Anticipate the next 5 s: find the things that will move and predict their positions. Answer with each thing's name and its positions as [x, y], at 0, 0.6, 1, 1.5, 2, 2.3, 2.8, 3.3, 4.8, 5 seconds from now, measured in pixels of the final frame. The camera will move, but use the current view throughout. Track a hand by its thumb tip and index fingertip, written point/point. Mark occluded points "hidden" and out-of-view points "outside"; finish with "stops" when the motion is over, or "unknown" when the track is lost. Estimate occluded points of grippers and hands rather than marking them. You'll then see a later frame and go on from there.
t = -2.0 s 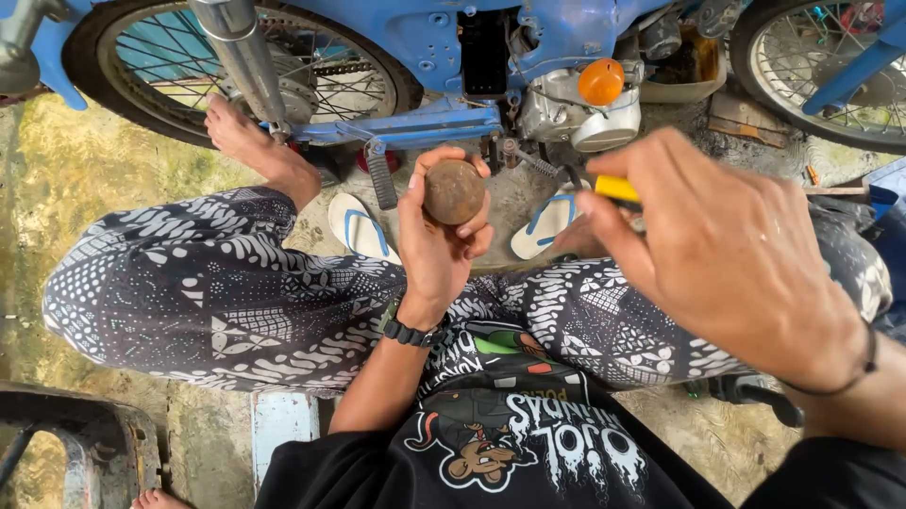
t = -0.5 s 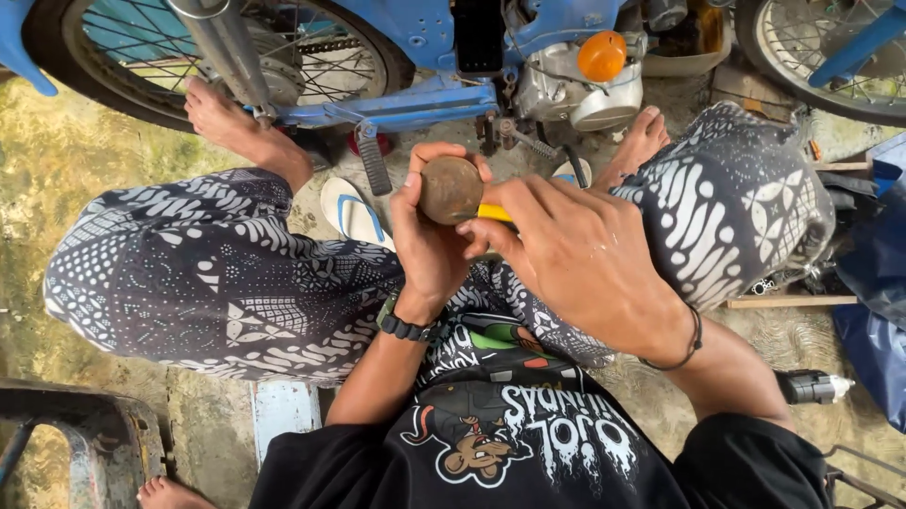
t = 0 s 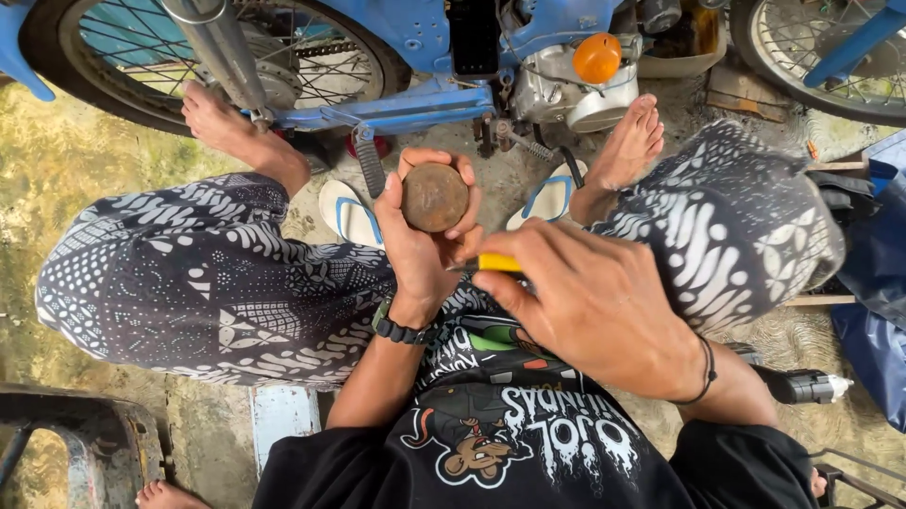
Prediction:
round piston with brown carbon-coated crown: [435, 197] [423, 193] [439, 203] [441, 203] [448, 206] [453, 199] [455, 202] [439, 209] stops
yellow utility knife: [501, 263] [531, 229] [524, 222] [509, 203] [506, 218] [518, 198] [512, 209] [506, 206] [500, 206] [497, 207]
left hand: [399, 173]/[444, 172] [382, 169]/[427, 163] [408, 175]/[449, 174] [416, 177]/[446, 174] [420, 179]/[452, 177] [428, 171]/[461, 173] [428, 175]/[460, 177] [414, 184]/[445, 183] stops
right hand: [477, 281]/[495, 253] [505, 236]/[520, 214] [498, 225]/[521, 205] [472, 202]/[516, 203] [475, 213]/[517, 217] [485, 195]/[534, 205] [479, 207]/[524, 211] [477, 202]/[515, 204] [470, 204]/[512, 210] [470, 204]/[516, 214]

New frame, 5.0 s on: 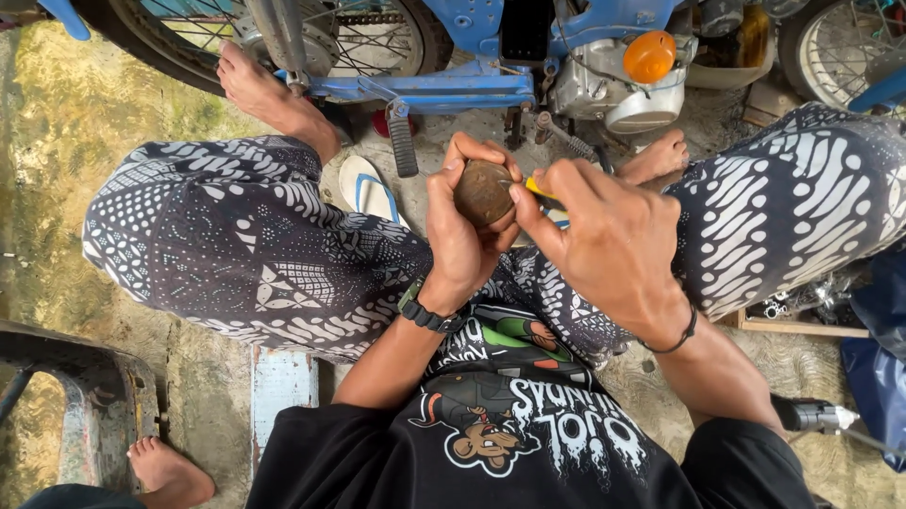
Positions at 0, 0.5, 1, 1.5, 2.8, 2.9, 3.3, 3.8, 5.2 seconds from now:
yellow utility knife: [544, 194] [535, 203] [540, 197] [528, 207] [537, 210] [539, 208] [531, 202] [515, 214] [514, 214]
right hand: [515, 188]/[562, 203] [508, 200]/[550, 210] [511, 193]/[552, 204] [504, 206]/[546, 216] [509, 207]/[545, 216] [513, 199]/[549, 210] [509, 196]/[544, 208] [497, 210]/[538, 227] [491, 211]/[532, 223]

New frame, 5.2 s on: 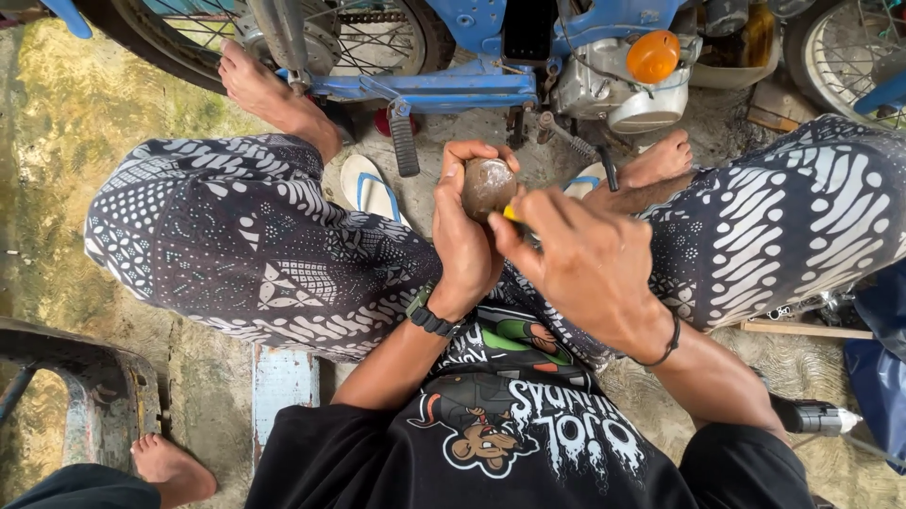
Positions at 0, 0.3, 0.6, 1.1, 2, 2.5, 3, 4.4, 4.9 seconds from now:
round piston with brown carbon-coated crown: [488, 189] [486, 189] [485, 191] [484, 195] [484, 197] [493, 192] [505, 173] outside [530, 63]
yellow utility knife: [515, 216] [519, 211] [519, 213] [529, 211] [533, 213] [529, 217] [550, 186] [579, 24] [569, 102]
left hand: [459, 169]/[490, 164] [456, 171]/[486, 163] [452, 171]/[483, 166] [453, 177]/[480, 168] [453, 184]/[480, 173] [459, 174]/[492, 171] [470, 150]/[506, 144] outside [489, 35]/[532, 31]
right hand: [493, 213]/[534, 225] [498, 207]/[537, 217] [497, 211]/[537, 220] [502, 208]/[541, 216] [505, 208]/[547, 222] [504, 212]/[551, 230] [524, 185]/[572, 199] [540, 25]/[606, 45] [528, 115]/[608, 124]

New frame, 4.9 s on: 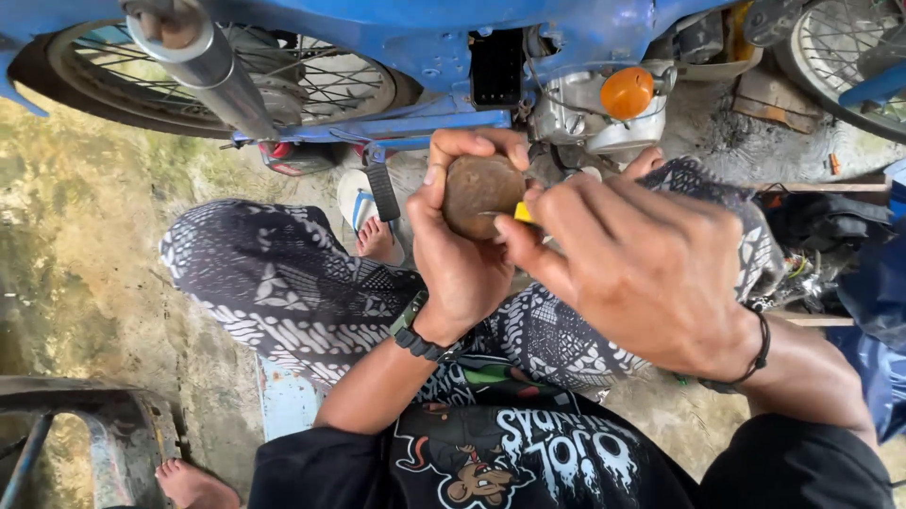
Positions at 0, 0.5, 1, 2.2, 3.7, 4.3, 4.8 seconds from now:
round piston with brown carbon-coated crown: [483, 197] [527, 265] [478, 258] [503, 297] [521, 282] [537, 273] [537, 281]
yellow utility knife: [528, 213] [582, 278] [544, 254] [546, 311] [619, 286] [584, 293] [589, 302]
left hand: [440, 174]/[483, 164] [483, 233]/[534, 229] [436, 228]/[481, 221] [457, 281]/[504, 264] [483, 246]/[539, 249] [504, 231]/[556, 241] [499, 238]/[552, 248]
right hand: [488, 228]/[567, 233] [534, 287]/[617, 290] [505, 259]/[581, 271] [517, 310]/[584, 323] [603, 298]/[610, 261] [574, 282]/[609, 294] [537, 315]/[626, 305]

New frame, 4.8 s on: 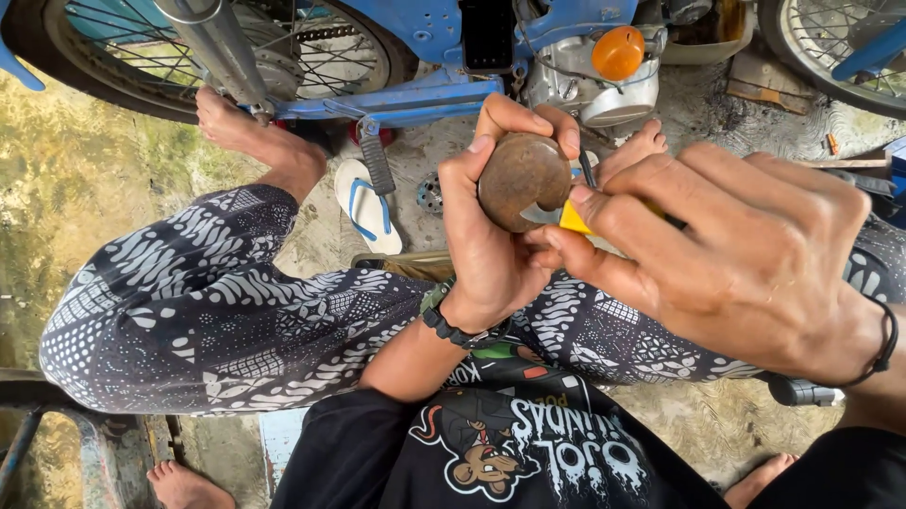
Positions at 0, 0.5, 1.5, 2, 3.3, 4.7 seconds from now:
round piston with brown carbon-coated crown: [524, 182] [522, 190] [529, 180] [534, 189] [529, 224] [504, 208]
yellow utility knife: [580, 218] [574, 225] [622, 181] [594, 170] [584, 196] [551, 185]
left hand: [483, 136]/[537, 145] [479, 151]/[531, 154] [489, 149]/[547, 126] [502, 159]/[564, 148] [514, 181]/[562, 206] [481, 161]/[539, 193]
right hand: [527, 235]/[618, 219] [516, 246]/[630, 229] [567, 201]/[628, 158] [576, 191]/[587, 155] [549, 196]/[632, 212] [516, 184]/[601, 198]

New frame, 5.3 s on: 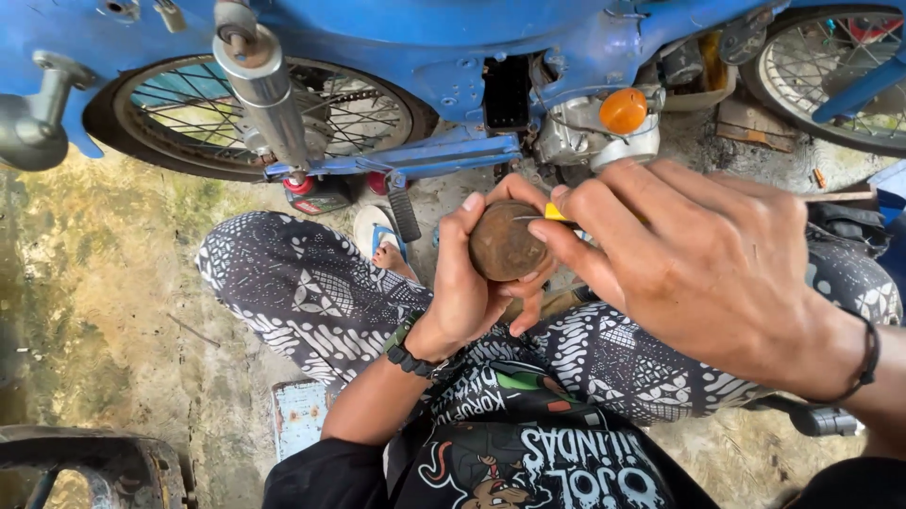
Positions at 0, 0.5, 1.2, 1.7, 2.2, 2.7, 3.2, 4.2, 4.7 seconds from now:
round piston with brown carbon-coated crown: [508, 240] [513, 185] [539, 179] [529, 184] [538, 203] [547, 224] [531, 249] [544, 252] [544, 247]
yellow utility knife: [558, 213] [589, 157] [605, 156] [589, 166] [603, 179] [611, 195] [596, 222] [600, 233] [600, 231]
left hand: [479, 195]/[543, 230] [493, 144]/[544, 181] [528, 129]/[562, 174] [516, 141]/[558, 179] [529, 155]/[567, 193] [538, 178]/[577, 220] [524, 216]/[545, 236] [538, 214]/[565, 239] [537, 211]/[565, 237]
right hand: [529, 221]/[607, 224] [548, 161]/[594, 158] [561, 155]/[614, 159] [549, 161]/[599, 176] [562, 173]/[602, 179] [569, 191]/[628, 207] [555, 214]/[607, 228] [562, 225]/[608, 235] [562, 222]/[616, 238]

